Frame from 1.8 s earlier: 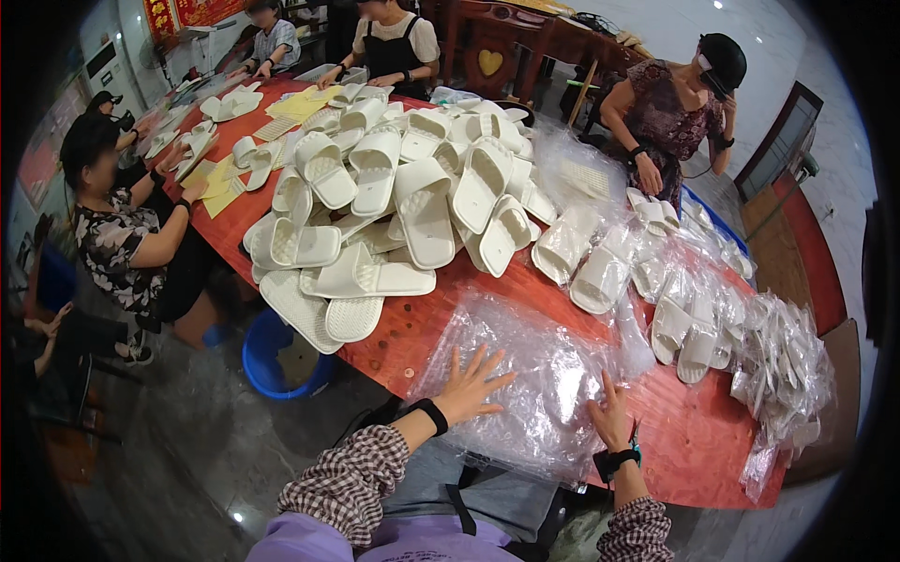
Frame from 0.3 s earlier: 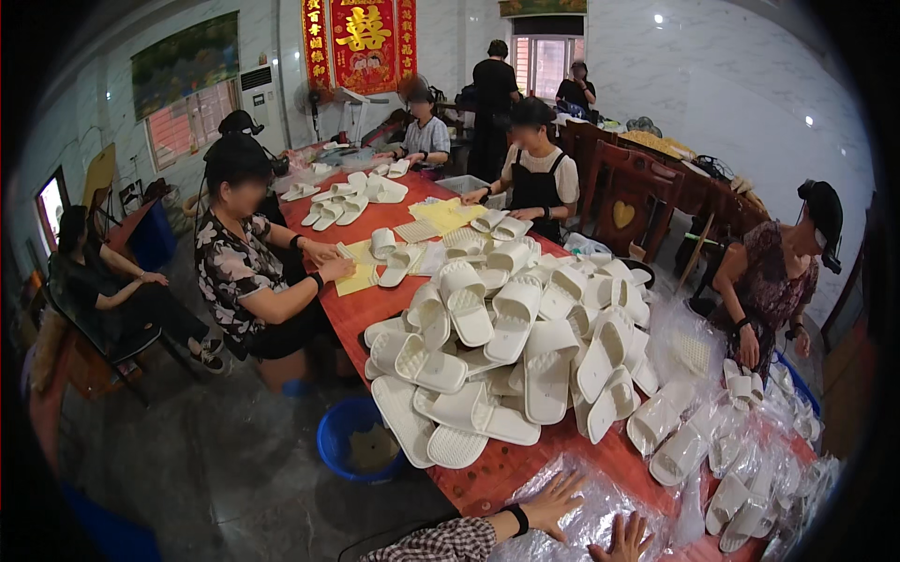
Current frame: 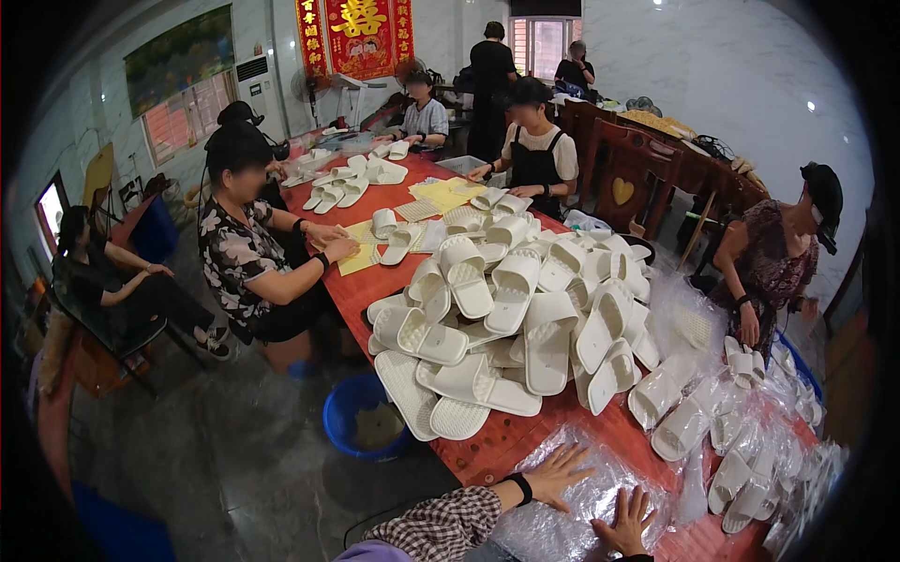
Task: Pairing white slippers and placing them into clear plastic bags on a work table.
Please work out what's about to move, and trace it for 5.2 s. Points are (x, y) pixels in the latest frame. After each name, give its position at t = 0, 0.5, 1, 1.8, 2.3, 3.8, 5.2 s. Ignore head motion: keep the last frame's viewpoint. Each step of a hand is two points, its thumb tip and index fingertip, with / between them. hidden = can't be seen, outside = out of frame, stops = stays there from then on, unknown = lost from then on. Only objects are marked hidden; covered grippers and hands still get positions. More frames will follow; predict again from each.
pair of white slippers: (672, 406) (672, 406) (672, 406) (672, 406) (669, 420) (597, 519) (596, 501)
clear plastic bag: (675, 403) (675, 403) (675, 403) (675, 403) (668, 422) (592, 517) (586, 499)
left hand: (562, 512)/(595, 465) (587, 428)/(612, 415) (572, 519)/(592, 489) (551, 527)/(579, 490) (556, 529)/(586, 493) (519, 474)/(515, 490) (550, 488)/(582, 468)
right hand: (595, 525)/(626, 490) (589, 526)/(625, 492) (591, 524)/(625, 492) (667, 461)/(657, 464) (668, 450)/(686, 436) (664, 520)/(673, 512) unknown

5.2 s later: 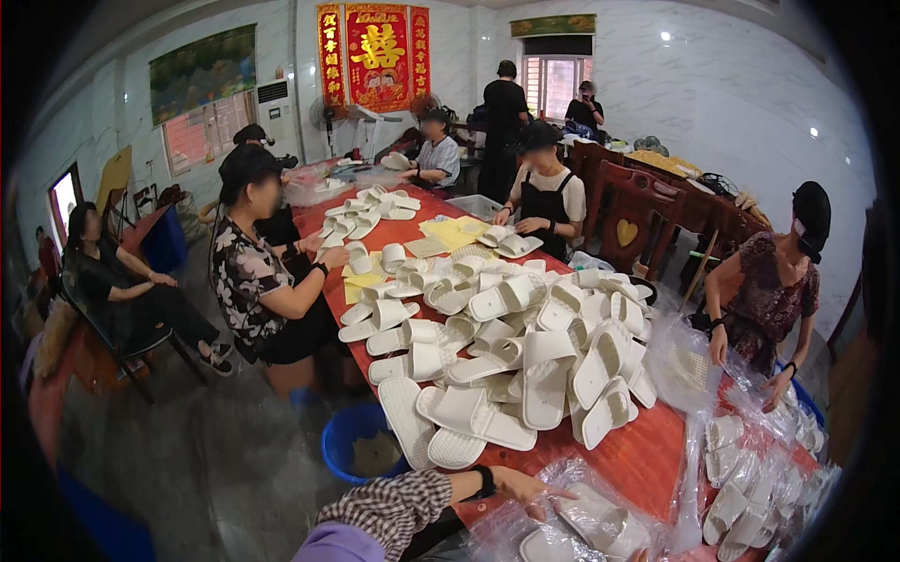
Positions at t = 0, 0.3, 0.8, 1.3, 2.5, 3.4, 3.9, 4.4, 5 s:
pair of white slippers: (586, 530) (580, 534) (582, 533) (587, 533) (504, 468) (485, 335) stops
left hand: (541, 517)/(574, 499) (553, 525)/(578, 484) (573, 515)/(580, 484) (554, 530)/(576, 497) (475, 465)/(485, 435) (573, 527)/(596, 507) (532, 517)/(544, 495) (556, 555)/(584, 533) (553, 561)/(585, 534)

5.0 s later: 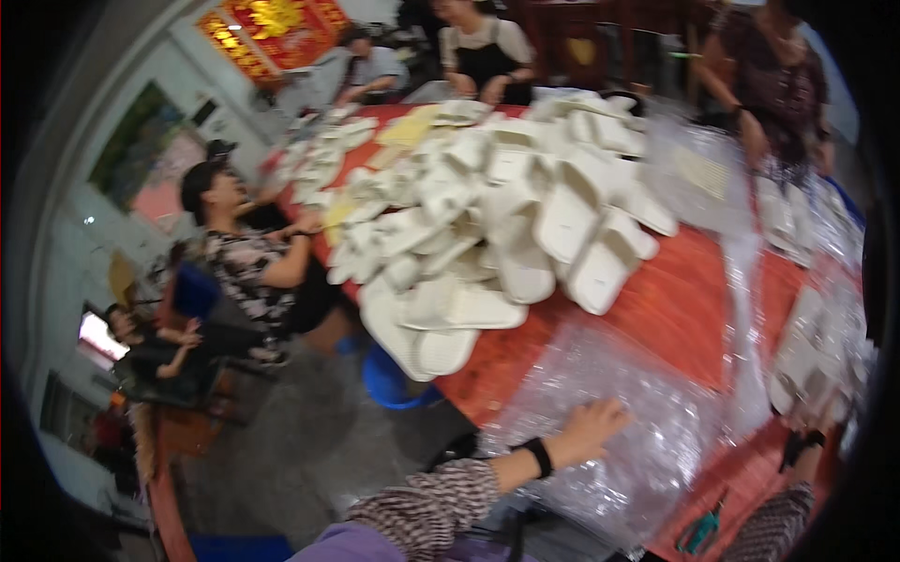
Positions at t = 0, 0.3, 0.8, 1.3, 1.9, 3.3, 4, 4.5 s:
pair of white slippers: (807, 358) (800, 336) (813, 346) (844, 358) (624, 450) (630, 445) (633, 430) (632, 408)
clear plastic bag: (811, 354) (802, 333) (814, 343) (851, 339) (615, 451) (623, 440) (630, 420) (627, 401)
left hand: (601, 453)/(629, 413) (604, 450)/(630, 408) (610, 455)/(637, 411) (607, 430)/(624, 397) (593, 400)/(610, 383) (565, 480)/(609, 441) (631, 461)/(649, 447) (618, 413)/(620, 404)
right hand: (674, 294)/(661, 290) (658, 268)/(646, 264) (728, 190)/(720, 183) unknown

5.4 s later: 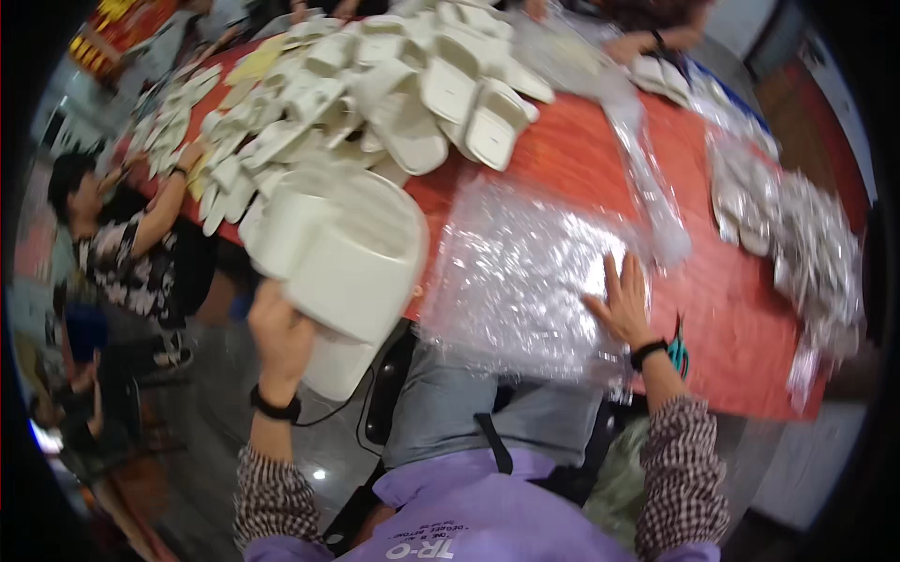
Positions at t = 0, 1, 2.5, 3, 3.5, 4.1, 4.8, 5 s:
pair of white slippers: (337, 267) (456, 256) (506, 269) (521, 277) stops
left hand: (310, 310)/(313, 289) (455, 270)/(455, 264) (524, 355)/(523, 304) (539, 354)/(538, 304) (525, 354)/(537, 317) (511, 422)/(520, 416) (473, 366)/(471, 361) (479, 336)/(474, 333)
right hand: (589, 300)/(613, 257) (575, 291)/(603, 249) (661, 253)/(663, 252) (713, 265)/(710, 266) (835, 377)/(836, 362) (727, 524)/(734, 516) (558, 307)/(556, 295) (530, 311)/(551, 282)

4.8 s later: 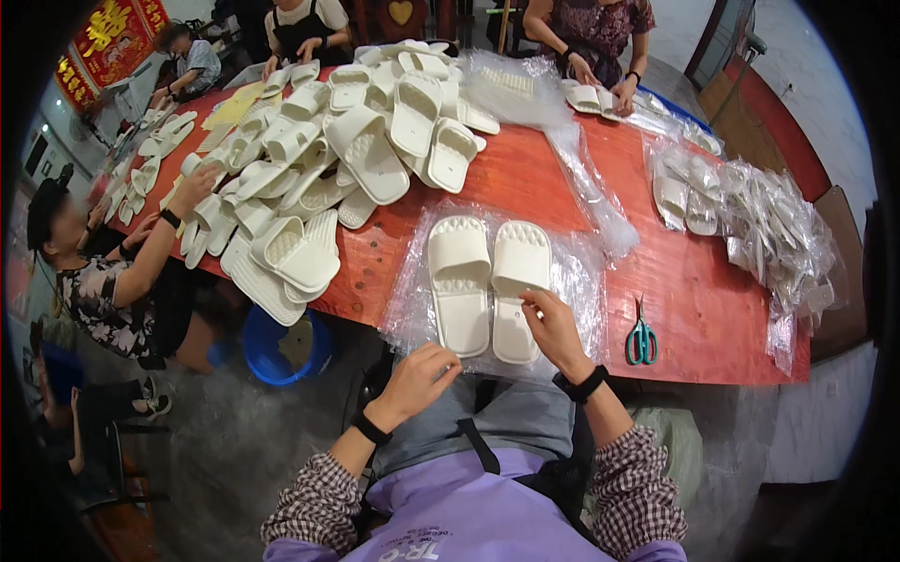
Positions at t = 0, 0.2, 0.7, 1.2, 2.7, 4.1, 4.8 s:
left hand: (457, 370)/(454, 365) (459, 343)/(454, 341) (466, 302)/(458, 304) (467, 310)/(457, 312) (442, 355)/(439, 350) (442, 351)/(440, 348) (449, 328)/(444, 327)
right hand: (528, 309)/(524, 298) (502, 318)/(518, 290) (528, 306)/(524, 300) (553, 245)/(548, 243) (496, 350)/(510, 352) (508, 340)/(519, 343) (505, 322)/(506, 312)

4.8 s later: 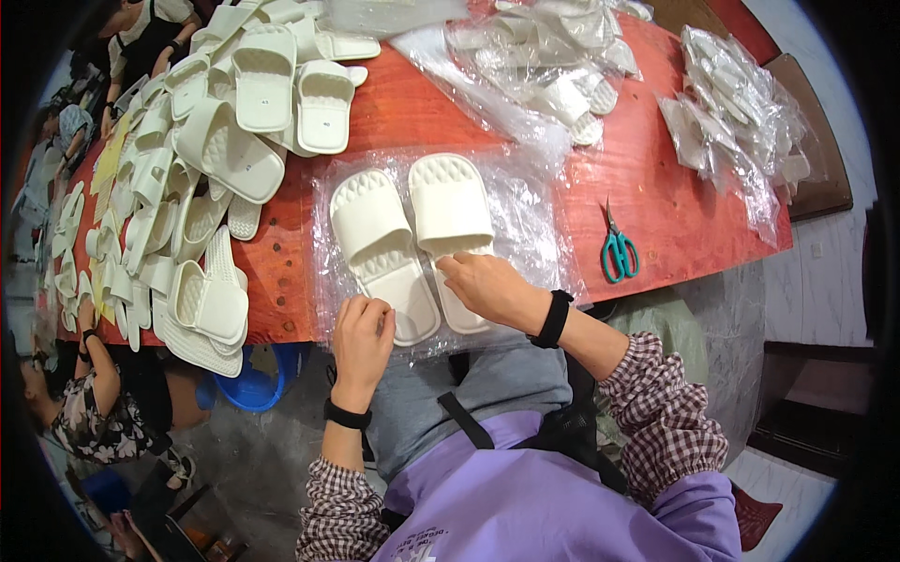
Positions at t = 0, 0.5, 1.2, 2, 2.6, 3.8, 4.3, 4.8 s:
left hand: (389, 313)/(384, 313) (401, 272)/(396, 275) (436, 264)/(400, 240) (388, 188)/(389, 178) (388, 187)/(391, 182) (398, 196)/(400, 195) stops
right hand: (450, 283)/(448, 269) (482, 157)/(474, 157) (359, 195)/(345, 197) (414, 190)/(397, 176) (415, 178)/(409, 161) (412, 190)/(411, 184) (411, 188)/(410, 183) (414, 194)/(417, 188)

